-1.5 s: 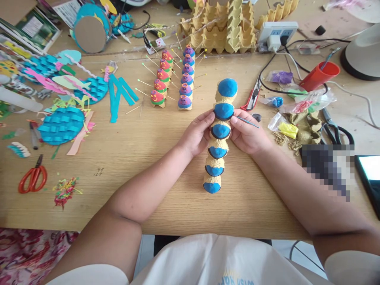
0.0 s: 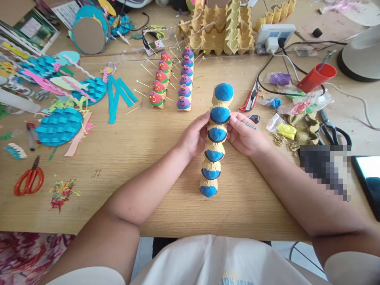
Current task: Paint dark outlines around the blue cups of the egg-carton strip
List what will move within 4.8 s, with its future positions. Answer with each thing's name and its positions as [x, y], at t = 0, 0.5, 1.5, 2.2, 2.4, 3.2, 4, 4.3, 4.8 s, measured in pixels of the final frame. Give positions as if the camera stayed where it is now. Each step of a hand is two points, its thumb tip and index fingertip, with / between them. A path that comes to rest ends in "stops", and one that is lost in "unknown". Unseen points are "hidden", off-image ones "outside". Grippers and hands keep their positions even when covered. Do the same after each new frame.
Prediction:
egg-carton strip with blue cups: [216, 142] [217, 139] [215, 140] [215, 141] [212, 140] [213, 142] [206, 141] stops
thin blue brush tool: [245, 123] [245, 123] [246, 126] [246, 126] [244, 127] [247, 118] [243, 133] [243, 125] [244, 124]
left hand: [204, 106]/[218, 112] [210, 109]/[218, 113] [214, 110]/[218, 111] [218, 109]/[219, 113] [215, 106]/[221, 114] [210, 107]/[212, 117] [211, 104]/[212, 118] [209, 101]/[211, 122] [210, 105]/[212, 116]
right hand: [230, 116]/[228, 121] [227, 121]/[229, 117] [223, 123]/[228, 122] [223, 125]/[226, 122] [224, 126]/[224, 123] [237, 110]/[230, 116] [226, 129]/[228, 128] [226, 123]/[233, 122] [228, 123]/[232, 126]

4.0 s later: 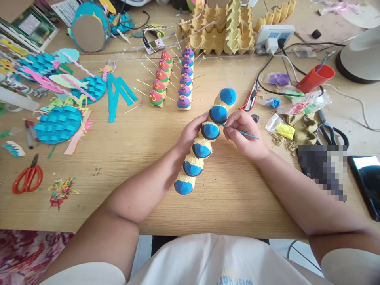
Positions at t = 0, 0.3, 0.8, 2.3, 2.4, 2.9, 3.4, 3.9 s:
egg-carton strip with blue cups: [206, 140] [205, 140] [207, 140] [213, 143] stops
thin blue brush tool: [242, 132] [242, 125] stops
left hand: [211, 104]/[212, 118] [209, 100]/[210, 121] [210, 105]/[212, 115] [220, 111]/[215, 123] stops

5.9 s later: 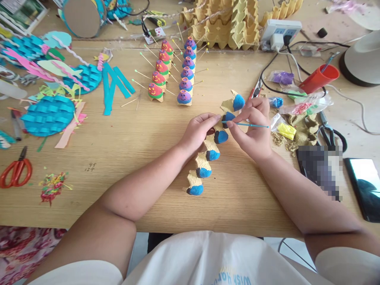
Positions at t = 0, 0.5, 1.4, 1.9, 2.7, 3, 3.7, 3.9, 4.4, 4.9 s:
thin blue brush tool: [246, 124] [246, 122] [248, 121] [247, 121] [249, 119] [249, 119] [251, 118] [256, 119] [248, 124] [244, 127]
left hand: [225, 111]/[219, 122] [227, 113]/[221, 123] [226, 112]/[221, 123] [225, 116]/[225, 115] [226, 118]/[227, 117] [226, 119]/[227, 117] [227, 120]/[227, 118] [225, 118]/[226, 117] [221, 112]/[222, 112] [220, 111]/[222, 112]
right hand: [225, 123]/[230, 121] [227, 121]/[231, 120] [229, 120]/[234, 119] [226, 121]/[233, 120] [229, 118]/[235, 119] [232, 117]/[236, 118] [232, 115]/[237, 118] [236, 115]/[238, 117] [226, 124]/[232, 122] [225, 124]/[229, 123]

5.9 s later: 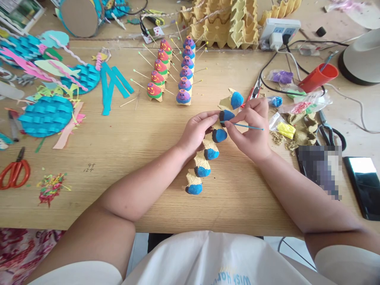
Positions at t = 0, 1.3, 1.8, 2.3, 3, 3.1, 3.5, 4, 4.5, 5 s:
thin blue brush tool: [243, 126] [244, 128] [243, 128] [244, 127] [243, 127] [246, 127] [247, 117] [244, 118] [248, 118] [250, 117]
left hand: [220, 112]/[221, 111] [219, 103]/[221, 108] [218, 105]/[222, 108] [216, 108]/[221, 106] [216, 109]/[219, 106] [216, 109]/[220, 106] [208, 107]/[214, 101] [214, 106]/[220, 100] [214, 109]/[221, 107] [213, 108]/[221, 110]
right hand: [225, 122]/[230, 123] [224, 125]/[229, 123] [224, 123]/[229, 123] [226, 122]/[229, 122] [224, 124]/[229, 123] [225, 123]/[230, 123] [234, 114]/[239, 117] [229, 117]/[234, 119] stops

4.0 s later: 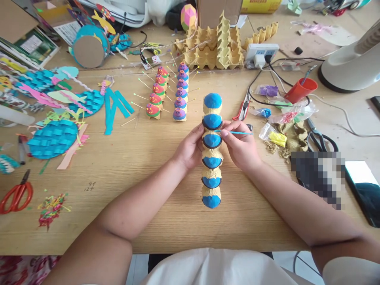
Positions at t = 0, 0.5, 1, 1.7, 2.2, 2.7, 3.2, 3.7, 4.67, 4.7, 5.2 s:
egg-carton strip with blue cups: [212, 150] [213, 152] [211, 154] [210, 155] [209, 156] [211, 156] stops
thin blue brush tool: [234, 132] [237, 132] [238, 131] [239, 131] [238, 130] [240, 129] [239, 130] [240, 129] stops
left hand: [206, 121]/[212, 115] [207, 124]/[213, 122] [206, 123]/[214, 124] [207, 126]/[215, 132] [205, 126]/[214, 131] [199, 126]/[214, 124] [202, 127]/[216, 127] stops
right hand: [220, 132]/[226, 132] [221, 131]/[227, 132] [221, 133]/[227, 133] [224, 131]/[231, 132] [225, 131]/[231, 132] [226, 129]/[233, 130] [225, 131]/[232, 133] [226, 130]/[234, 131] [228, 126]/[235, 129] stops

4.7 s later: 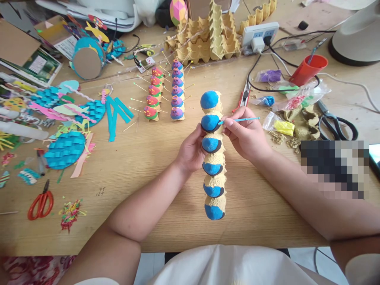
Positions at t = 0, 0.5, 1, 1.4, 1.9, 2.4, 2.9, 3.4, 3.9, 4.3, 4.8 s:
egg-carton strip with blue cups: [213, 155] [213, 155] [213, 156] [213, 156] [214, 157] [211, 154] [209, 152] [213, 151] [213, 150] [216, 148] [211, 149]
thin blue brush tool: [237, 120] [238, 120] [238, 120] [238, 120] [239, 119] [237, 119] [233, 127] [236, 124] [234, 125] [237, 123] [239, 129]
left hand: [200, 125]/[216, 121] [199, 124]/[216, 121] [200, 125]/[217, 118] [200, 125]/[216, 121] [202, 124]/[217, 123] [201, 118]/[214, 122] [199, 115]/[214, 117] [201, 116]/[210, 117] [200, 116]/[210, 117] [206, 125]/[210, 123] [203, 124]/[206, 120]
right hand: [224, 119]/[234, 122] [227, 118]/[235, 122] [226, 117]/[233, 122] [227, 118]/[233, 123] [226, 117]/[233, 122] [226, 118]/[233, 121] [216, 134]/[224, 131] [218, 126]/[226, 126] [218, 127]/[227, 126] [220, 125]/[228, 125] [215, 133]/[226, 130]

